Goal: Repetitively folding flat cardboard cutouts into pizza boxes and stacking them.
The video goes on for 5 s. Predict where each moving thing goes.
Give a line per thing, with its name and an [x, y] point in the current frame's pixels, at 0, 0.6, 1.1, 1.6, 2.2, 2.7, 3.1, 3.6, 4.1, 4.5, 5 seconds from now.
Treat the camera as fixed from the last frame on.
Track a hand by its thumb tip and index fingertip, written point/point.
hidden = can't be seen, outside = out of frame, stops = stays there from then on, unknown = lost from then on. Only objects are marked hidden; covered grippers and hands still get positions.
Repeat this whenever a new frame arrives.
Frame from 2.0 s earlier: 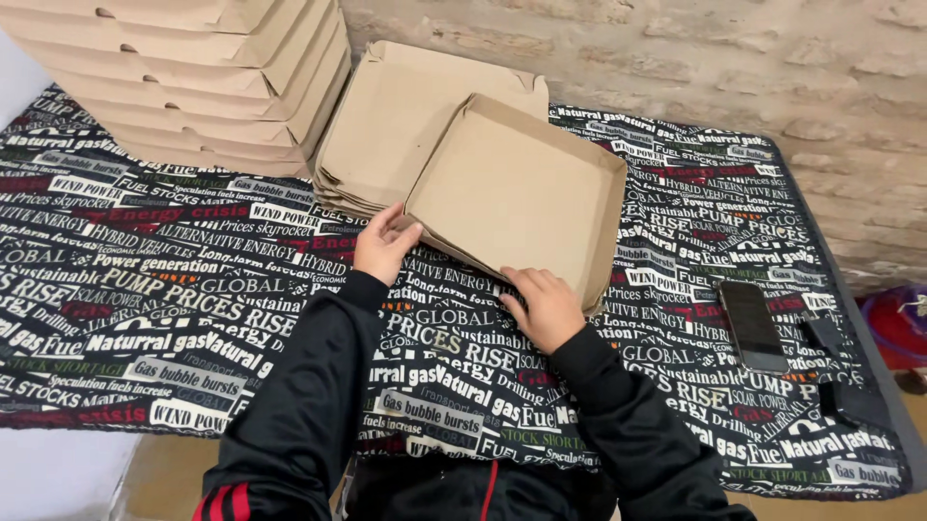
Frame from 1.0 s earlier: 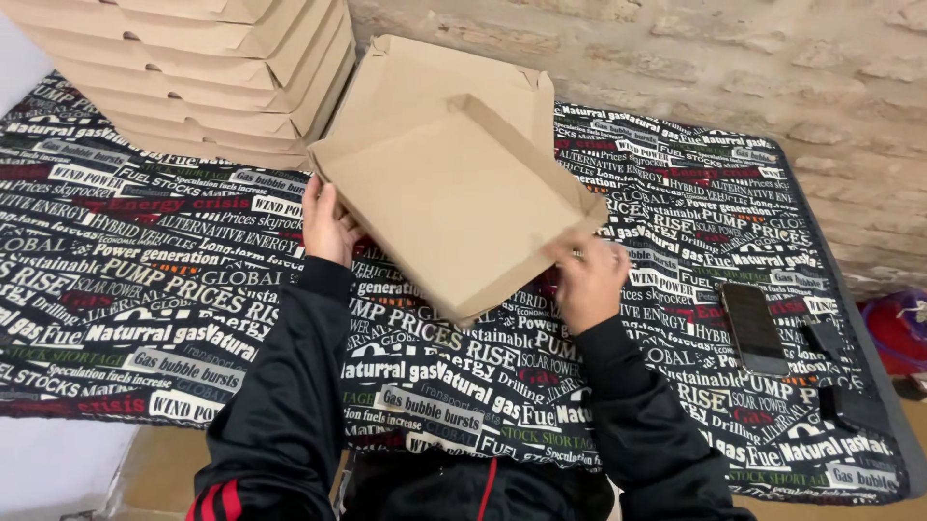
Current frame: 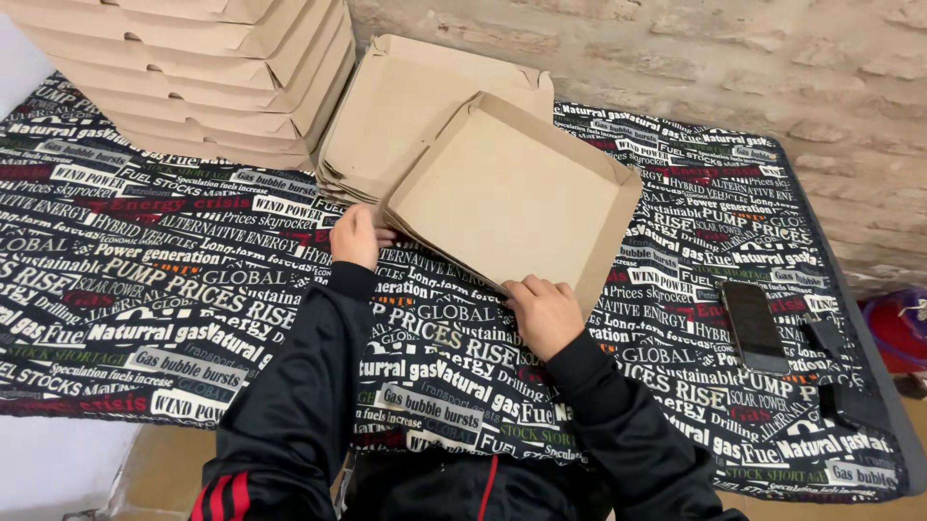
brown cardboard pizza box: [513, 200] [530, 208] [524, 215] [470, 197] [519, 199] [517, 194] [511, 199] [479, 172] [416, 116] [448, 64] [448, 64]
left hand: [371, 215]/[380, 214] [423, 231]/[408, 217] [395, 214]/[399, 218] [359, 193]/[344, 182] [400, 212]/[397, 206] [404, 227]/[397, 214] [404, 229]/[395, 215] [352, 199]/[374, 189] [329, 199]/[335, 196] outside outside
right hand: [510, 305]/[507, 293] [509, 304]/[506, 288] [508, 301]/[496, 292] [569, 263]/[566, 248] [513, 297]/[509, 281] [515, 303]/[511, 285] [514, 303]/[507, 284] [528, 239]/[507, 211] [443, 218]/[443, 193] [452, 309]/[447, 289] [459, 310]/[453, 294]

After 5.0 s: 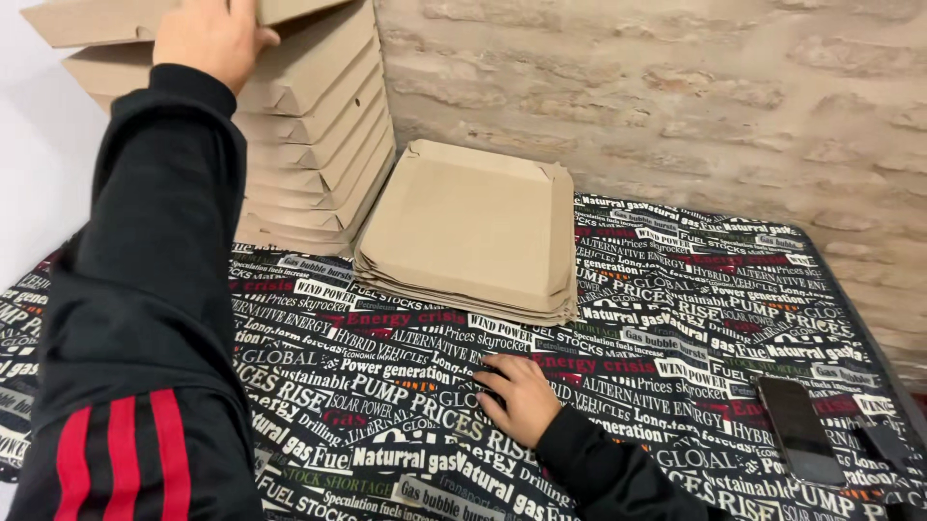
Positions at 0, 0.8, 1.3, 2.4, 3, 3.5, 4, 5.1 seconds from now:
brown cardboard pizza box: [181, 14] [485, 289] [483, 269] [496, 267] [517, 277] [518, 271] [506, 288] [522, 276]
left hand: [269, 28]/outside [421, 365]/[436, 348] [411, 338]/[373, 297] [381, 310]/[367, 275] [465, 297]/[454, 279] [468, 344]/[444, 310] [402, 296]/[412, 293] [430, 298]/[420, 290]
right hand: [480, 399]/[474, 381] [544, 348]/[578, 306] [555, 341]/[571, 313] [546, 347]/[541, 345] [534, 349]/[546, 320] [513, 345]/[515, 334] [518, 363]/[507, 368] [529, 361]/[524, 342]

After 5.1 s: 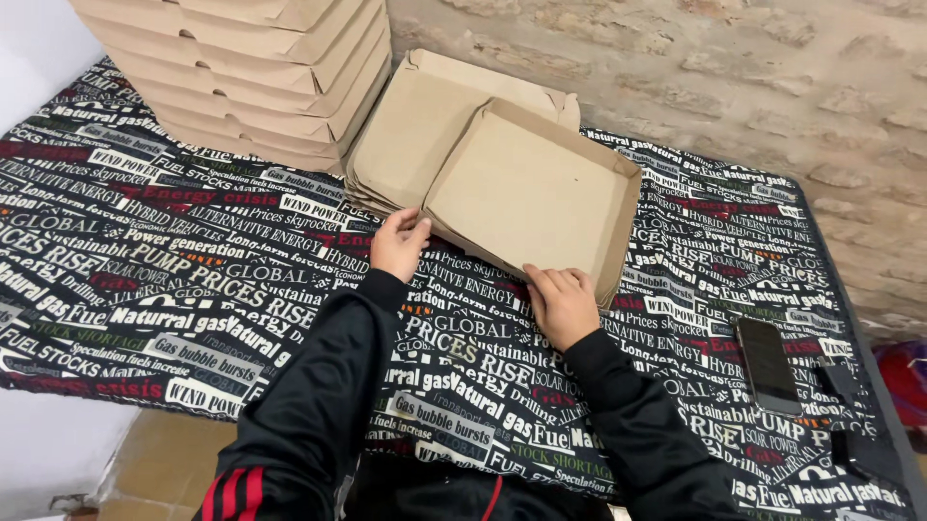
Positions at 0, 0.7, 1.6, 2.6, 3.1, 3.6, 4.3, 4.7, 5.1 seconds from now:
brown cardboard pizza box: [535, 198] [538, 204] [485, 198] [515, 202] [486, 233] [508, 219] [522, 215] stops
left hand: [428, 222]/[417, 213] [443, 228]/[426, 215] [375, 197]/[355, 182] [413, 221]/[397, 212] [367, 198]/[366, 199] [378, 194]/[374, 185] [403, 210]/[392, 203] [397, 215]/[391, 211] [403, 219]/[392, 211]
right hand: [527, 289]/[524, 270] [521, 296]/[523, 273] [601, 264]/[592, 249] [520, 298]/[519, 291] [529, 312]/[516, 311] [566, 288]/[558, 270] [516, 334]/[512, 321] stops

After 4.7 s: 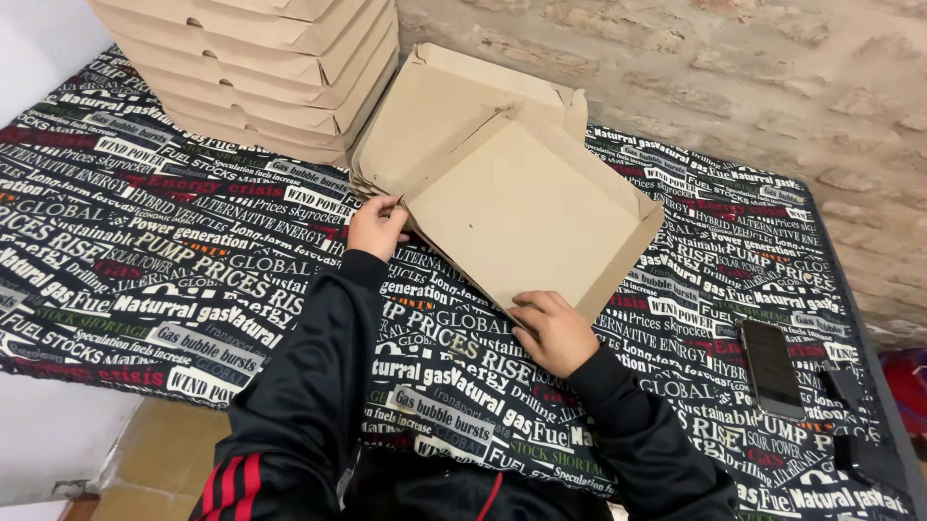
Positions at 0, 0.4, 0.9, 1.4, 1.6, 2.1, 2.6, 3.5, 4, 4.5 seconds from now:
brown cardboard pizza box: [529, 213] [532, 211] [522, 199] [524, 206] [525, 203] [525, 198] [530, 175] [442, 69] stops
brown cardboard pizza box: [261, 6] [261, 6] [261, 6] [261, 6] [261, 6] [261, 6] [261, 6] [261, 6] outside outside
left hand: [403, 208]/[397, 204] [409, 213]/[398, 204] [410, 231]/[400, 218] [425, 250]/[415, 220] [428, 255]/[420, 218] [430, 265]/[418, 207] [391, 199]/[403, 190] [414, 218]/[412, 215] [419, 223]/[422, 219] [342, 190]/[332, 183]
right hand: [518, 333]/[514, 318] [519, 334]/[514, 319] [527, 320]/[519, 306] [530, 308]/[520, 289] [524, 305]/[516, 285] [522, 303]/[517, 285] [557, 241]/[543, 211] [331, 22]/outside outside [290, 48]/outside

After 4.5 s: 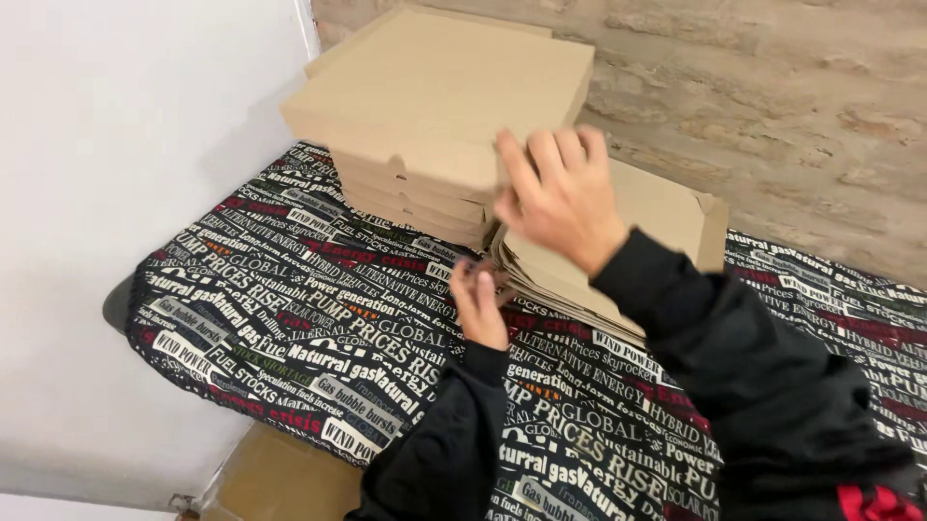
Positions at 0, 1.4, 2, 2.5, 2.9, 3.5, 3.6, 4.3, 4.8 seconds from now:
brown cardboard pizza box: [446, 98] [581, 291] [631, 298] [650, 305] [663, 294] [644, 311] [601, 311] [652, 303] [650, 308]
left hand: [487, 276]/[473, 266] [462, 293]/[450, 270] [567, 274]/[538, 257] [549, 329]/[534, 311] [566, 351]/[556, 313] [518, 308]/[522, 296] [495, 292]/[496, 281] [551, 333]/[542, 299] [539, 334]/[537, 303]
right hand: [505, 180]/[497, 136] [839, 341]/[822, 333] [748, 378]/[762, 369] [641, 396]/[648, 394] [633, 392]/[641, 368] [654, 401]/[641, 402] [672, 398]/[658, 398] [649, 407]/[651, 402] [634, 413]/[639, 395]

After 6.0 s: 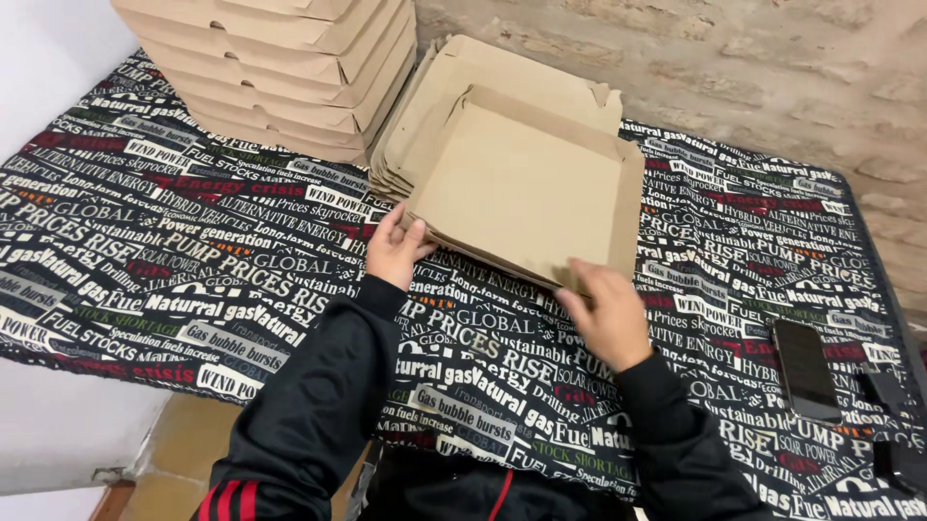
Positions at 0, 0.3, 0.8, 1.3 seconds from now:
brown cardboard pizza box: [526, 188] [532, 199] [504, 215] [534, 199]
left hand: [416, 222]/[401, 203] [408, 228]/[416, 221] [368, 206]/[353, 196] [411, 228]/[409, 213]
right hand: [569, 294]/[574, 270] [536, 299]/[528, 280] [641, 263]/[640, 244] [537, 320]/[541, 288]

